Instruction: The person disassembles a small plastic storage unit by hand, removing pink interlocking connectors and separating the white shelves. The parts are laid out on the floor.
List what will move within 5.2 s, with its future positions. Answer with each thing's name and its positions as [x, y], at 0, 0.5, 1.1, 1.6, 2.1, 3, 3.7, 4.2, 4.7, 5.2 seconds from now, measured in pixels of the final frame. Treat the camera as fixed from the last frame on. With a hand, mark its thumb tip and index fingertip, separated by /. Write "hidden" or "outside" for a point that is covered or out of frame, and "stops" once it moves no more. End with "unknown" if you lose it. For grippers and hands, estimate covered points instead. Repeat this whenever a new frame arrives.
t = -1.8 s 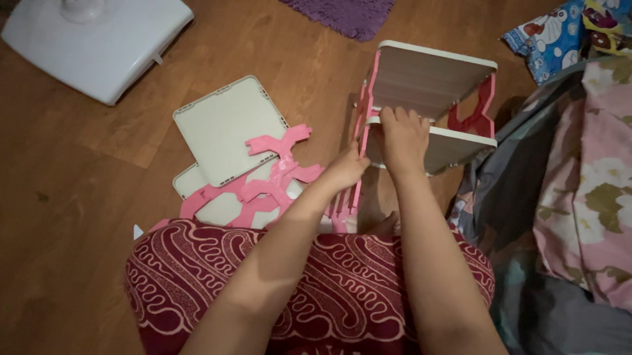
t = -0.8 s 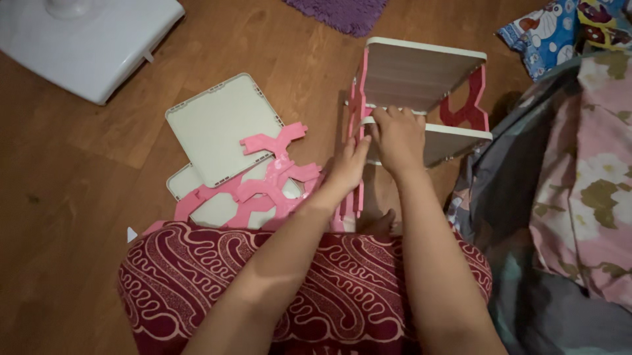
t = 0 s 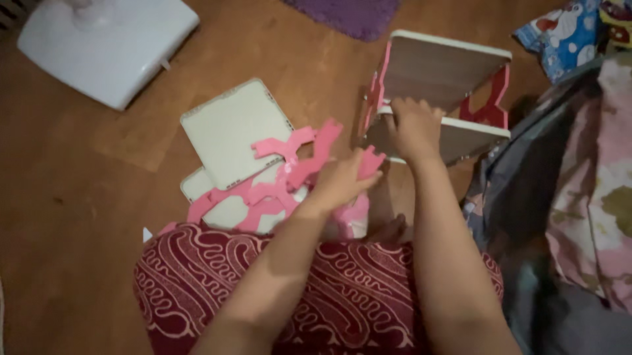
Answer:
white and pink plastic storage unit: [442, 99] [438, 94] [418, 79] [409, 93] [408, 95] [391, 110] [383, 107] [394, 96] stops
pink X-shaped connector: [331, 168] [293, 175] [290, 180] [291, 185] stops
left hand: [378, 174]/[364, 151] [336, 178]/[322, 162] [329, 177]/[322, 169] [316, 125]/[310, 114] [319, 126]/[312, 109] [315, 135]/[311, 123] [301, 128]/[306, 128] [279, 162]/[273, 155] [299, 182]/[275, 163] [284, 160]/[268, 153]
right hand: [387, 117]/[393, 111] [389, 116]/[391, 111] [414, 101]/[425, 80] [475, 80]/[493, 68] [483, 89]/[509, 66] [440, 97]/[466, 77] [367, 162]/[358, 118] [376, 143]/[372, 117] [356, 144]/[352, 125] [354, 144]/[350, 127]

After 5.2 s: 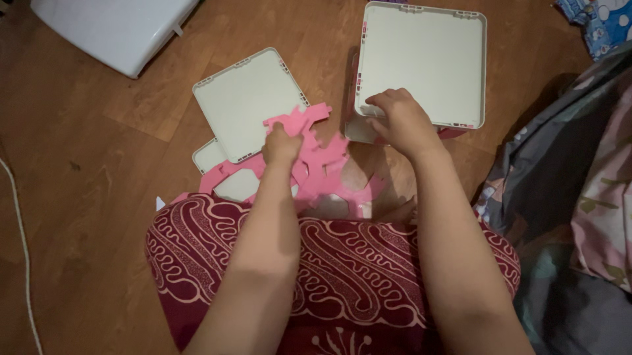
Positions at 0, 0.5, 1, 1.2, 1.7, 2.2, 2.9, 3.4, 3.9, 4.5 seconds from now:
pink X-shaped connector: [314, 161] [314, 161] [314, 161] [314, 161] [304, 157] [322, 119] [374, 28] outside outside outside
pink X-shaped connector: [301, 135] [283, 110] [263, 124] [259, 114] stops
left hand: [299, 137]/[283, 130] [259, 116]/[257, 118] [267, 130]/[245, 126] [331, 164]/[318, 150] [323, 179]/[326, 165] [344, 144]/[333, 118] [355, 128]/[354, 95] [343, 102]/[322, 107] [316, 81]/[317, 69] [305, 79]/[304, 68]
right hand: [373, 123]/[370, 105] [374, 119]/[370, 103] [377, 114]/[372, 106] [378, 114]/[376, 105] [381, 113]/[380, 103] [385, 109]/[384, 98] [361, 110]/[359, 101] [366, 93]/[360, 89] [374, 94]/[374, 86] [356, 109]/[363, 101]

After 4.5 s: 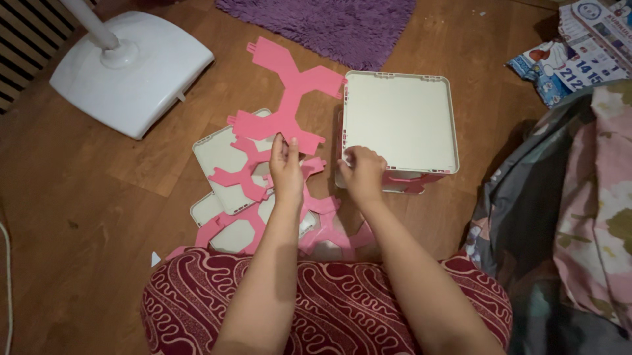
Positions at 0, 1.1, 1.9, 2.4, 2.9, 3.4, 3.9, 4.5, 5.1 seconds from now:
white and pink plastic storage unit: [398, 127] [388, 119] [382, 128] [382, 128] [382, 128] [382, 128] [373, 126] [395, 127] [392, 125]
pink X-shaped connector: [289, 100] [291, 101] [323, 102] [401, 116] [411, 127] [410, 133] [397, 103] [379, 102] [373, 110]
left hand: [293, 140]/[292, 130] [294, 141]/[293, 130] [310, 142]/[306, 127] [367, 150]/[361, 130] [375, 154]/[374, 136] [374, 157]/[372, 141] [329, 137]/[318, 121] [359, 172]/[356, 167] [350, 166]/[343, 157]
right hand: [341, 162]/[347, 155] [363, 164]/[362, 164] [387, 140]/[384, 134] [433, 139]/[434, 125] [436, 147]/[437, 138] [436, 149]/[435, 144] [413, 147]/[416, 142] [378, 150]/[383, 149] [373, 154]/[380, 153]

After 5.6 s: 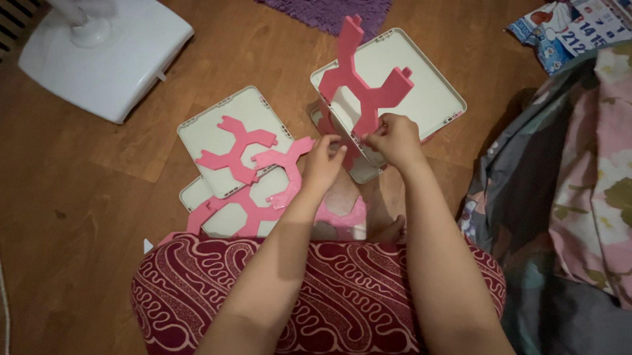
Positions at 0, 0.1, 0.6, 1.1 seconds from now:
pink X-shaped connector: [360, 89] [362, 90] [357, 92] [362, 104]
left hand: [344, 148]/[338, 139] [344, 147]/[337, 137] [345, 144]/[334, 127] [369, 163]/[360, 140]
right hand: [366, 137]/[376, 137] [366, 137]/[375, 136] [363, 141]/[367, 122] [380, 151]/[380, 137]

